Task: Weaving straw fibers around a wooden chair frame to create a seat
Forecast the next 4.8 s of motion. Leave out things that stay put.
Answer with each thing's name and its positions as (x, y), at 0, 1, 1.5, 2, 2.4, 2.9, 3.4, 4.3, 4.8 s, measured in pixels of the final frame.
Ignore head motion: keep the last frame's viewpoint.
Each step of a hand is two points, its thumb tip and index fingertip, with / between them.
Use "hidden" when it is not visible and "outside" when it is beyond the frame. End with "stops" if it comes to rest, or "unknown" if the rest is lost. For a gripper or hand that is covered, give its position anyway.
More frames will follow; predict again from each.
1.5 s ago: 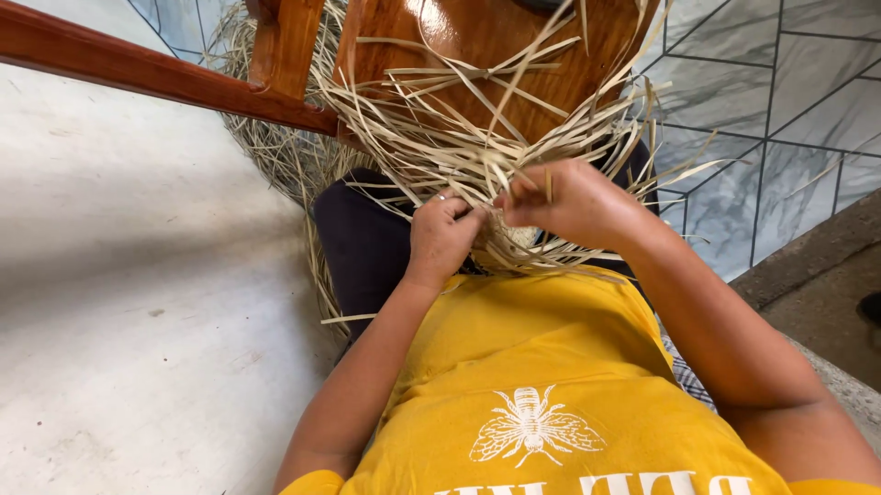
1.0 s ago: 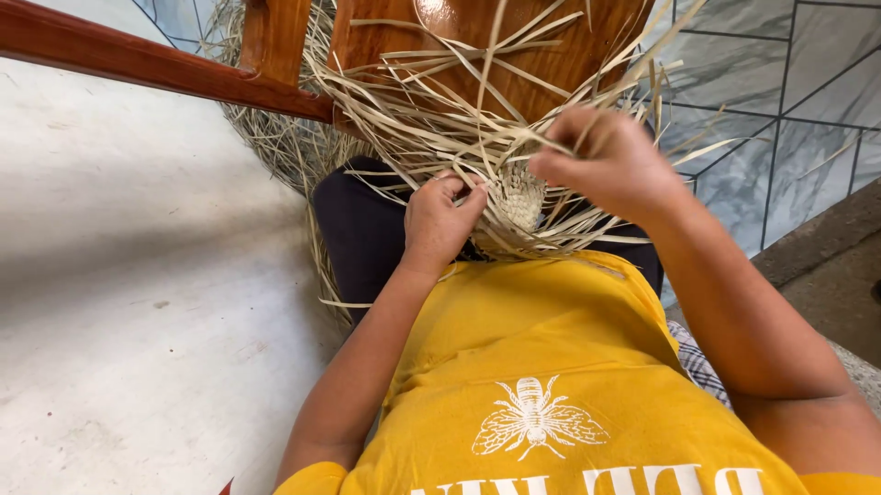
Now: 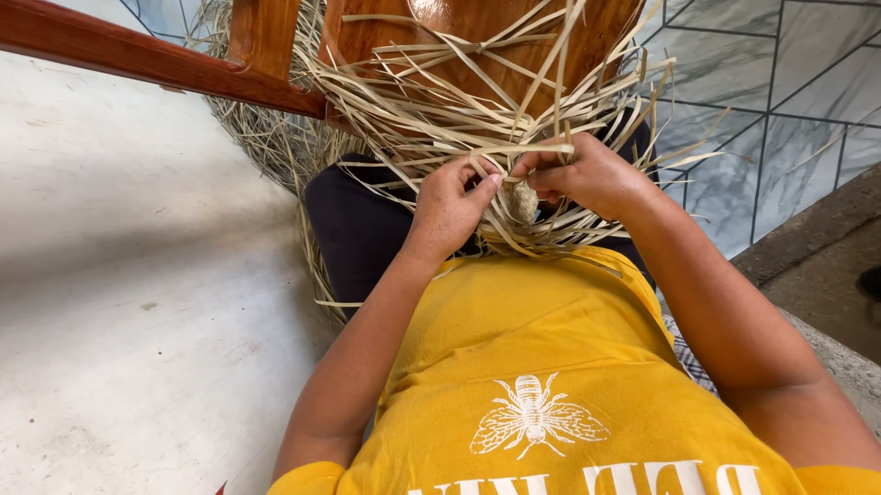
partly woven straw piece with long loose strands: (512, 203) (515, 197) (511, 203) (510, 189) (505, 195) (491, 201) (503, 203) (501, 198) (492, 209)
left hand: (497, 181)/(500, 179) (490, 179)/(499, 173) (492, 183)/(492, 184) (488, 176)/(482, 188) (471, 170)/(479, 178) (471, 178)/(474, 187) (478, 183)/(468, 191) (475, 193)/(485, 186) (470, 178)/(479, 174)
right hand: (531, 185)/(519, 177) (506, 155)/(519, 156) (508, 201)/(508, 195) (523, 136)/(523, 123) (489, 136)/(489, 135) (487, 156)/(476, 151) (464, 154)/(463, 152) (499, 171)/(491, 175) (499, 203)/(504, 201)

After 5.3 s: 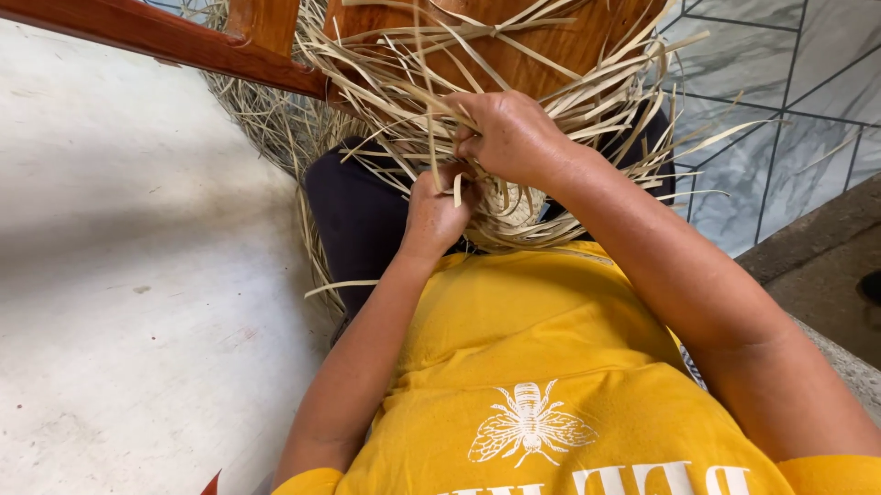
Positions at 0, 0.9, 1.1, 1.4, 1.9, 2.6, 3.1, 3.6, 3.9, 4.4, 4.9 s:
partly woven straw piece with long loose strands: (507, 201) (511, 202) (511, 202) (511, 211) (507, 229) (518, 216) (522, 226) (524, 222) (531, 225) (519, 218) (516, 219)
left hand: (479, 190)/(478, 188) (481, 188)/(488, 184) (481, 187)/(489, 188) (474, 180)/(479, 185) (471, 219)/(472, 214) (488, 189)/(485, 213) (498, 194)/(486, 208) (507, 201)/(496, 214) (506, 202)/(500, 210) (491, 189)/(494, 195) (440, 140)/(472, 166)
right hand: (467, 141)/(443, 110) (453, 155)/(426, 117) (451, 152)/(429, 119) (448, 167)/(444, 155) (442, 161)/(438, 160) (503, 166)/(493, 169) (509, 171)/(504, 173) (493, 115)/(508, 114) outside (521, 170)/(517, 167) (496, 186)/(494, 190)

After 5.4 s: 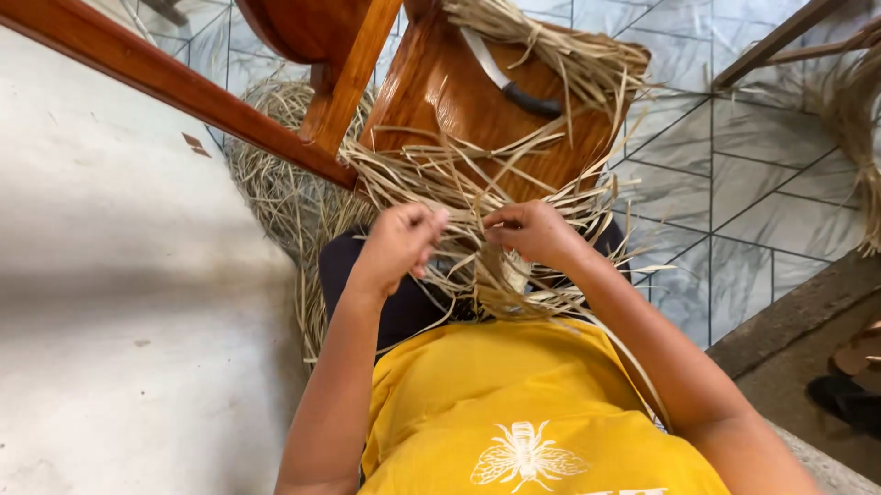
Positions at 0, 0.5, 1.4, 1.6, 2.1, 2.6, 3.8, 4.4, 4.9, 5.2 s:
left hand: (442, 217)/(439, 237) (476, 227)/(484, 222) (487, 246)/(481, 250) (486, 244)/(484, 251) (491, 245)/(480, 264) (469, 254)/(468, 256) (459, 258)/(459, 262) (447, 263)/(453, 256) (480, 237)/(469, 267) (488, 224)/(460, 262)
right hand: (493, 235)/(481, 225) (491, 250)/(491, 253) (497, 232)/(488, 237) (498, 227)/(478, 228) (485, 160)/(491, 166) (517, 220)/(505, 210) (470, 256)/(468, 246) (474, 246)/(473, 239) (490, 227)/(465, 198) (511, 250)/(524, 245)

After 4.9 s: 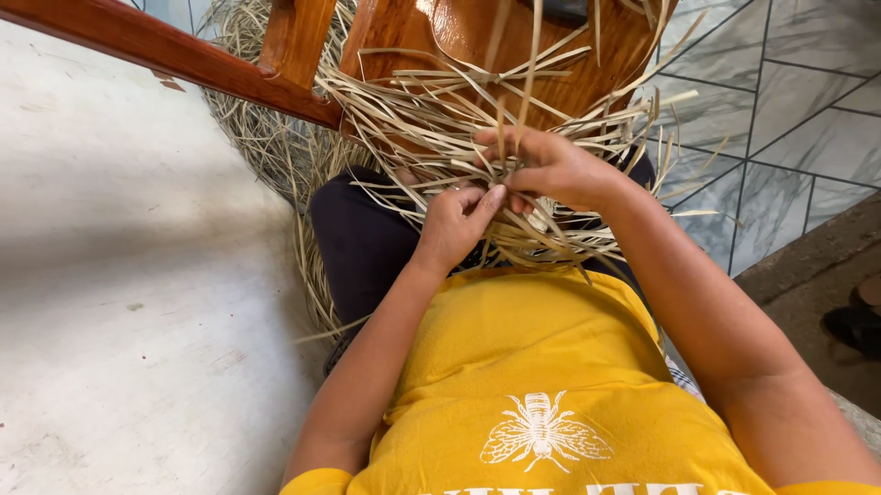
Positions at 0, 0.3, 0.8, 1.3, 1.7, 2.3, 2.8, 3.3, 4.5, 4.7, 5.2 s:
partly woven straw piece with long loose strands: (523, 220) (520, 209) (538, 171) (523, 167) (516, 188) (520, 208) (520, 216) (523, 218) (536, 216) (525, 224) (522, 214)
left hand: (498, 190)/(487, 224) (507, 175)/(477, 219) (472, 221)/(490, 249) (428, 104)/(435, 119) (506, 167)/(499, 167) (512, 184)/(507, 186) (523, 200)/(517, 197) (522, 201)/(518, 189) (535, 201)/(527, 203) (526, 199)/(517, 198) (526, 196)/(521, 183)
right hand: (509, 178)/(480, 146) (534, 203)/(548, 197) (531, 237)/(576, 237) (515, 239)/(536, 234) (527, 237)/(530, 229) (514, 244)/(530, 180) (520, 181)/(528, 187) (573, 245)/(571, 232) (553, 196)/(560, 205) (542, 228)/(548, 229) (532, 196)/(535, 186)

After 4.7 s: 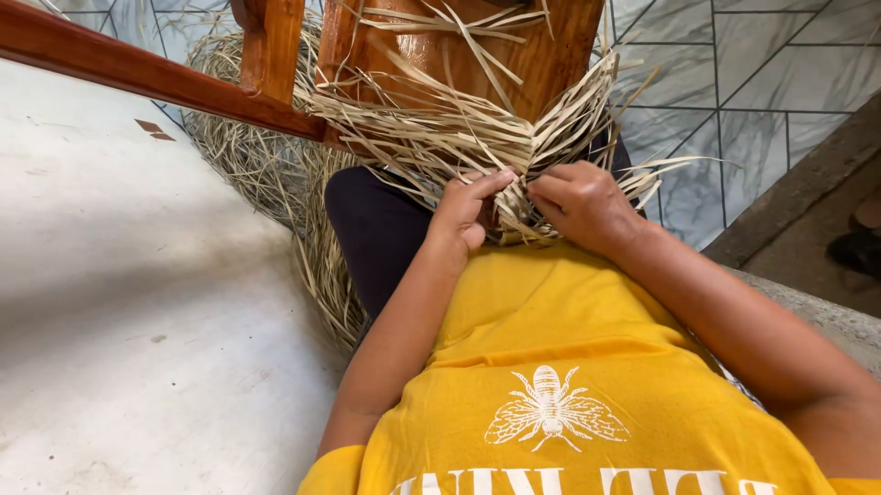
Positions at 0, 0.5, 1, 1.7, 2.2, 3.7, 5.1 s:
left hand: (512, 173)/(503, 175) (511, 170)/(504, 158) (438, 151)/(435, 171) (495, 200)/(472, 207) (479, 210)/(477, 207) (491, 217)/(492, 212) (470, 201)/(483, 203)
right hand: (532, 198)/(539, 199) (517, 169)/(518, 158) (521, 179)/(492, 157) (523, 173)/(508, 170) (519, 167)/(508, 173) (516, 189)/(501, 179) (513, 205)/(517, 208)

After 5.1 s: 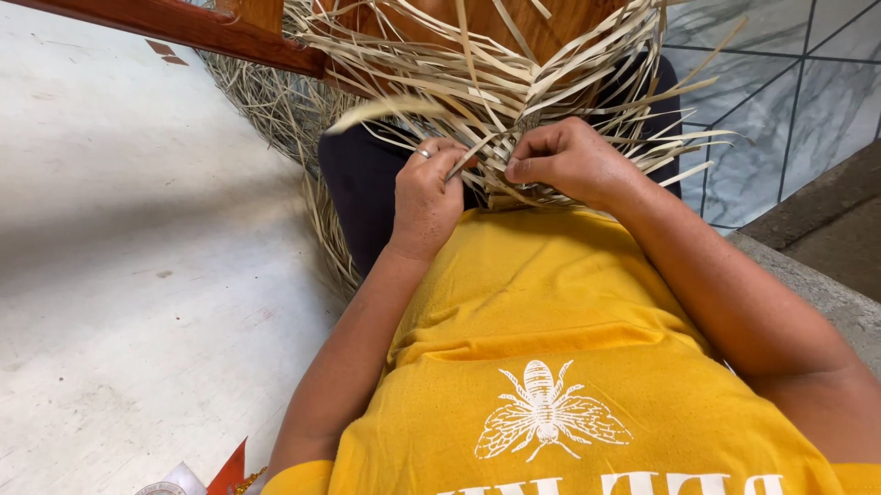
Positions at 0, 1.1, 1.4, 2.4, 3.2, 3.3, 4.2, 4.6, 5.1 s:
left hand: (460, 167)/(472, 171) (463, 162)/(456, 157) (459, 164)/(457, 181) (389, 207)/(385, 196) (456, 140)/(464, 136) (460, 139)/(465, 139) (434, 114)/(423, 115) (318, 86)/(283, 43) (467, 153)/(463, 154)
right hand: (506, 175)/(511, 179) (512, 141)/(489, 122) (515, 146)/(495, 132) (496, 139)/(495, 137) (495, 150)/(499, 141) (495, 153)/(489, 133) (492, 173)/(476, 119) (504, 161)/(473, 83) (514, 143)/(497, 135)

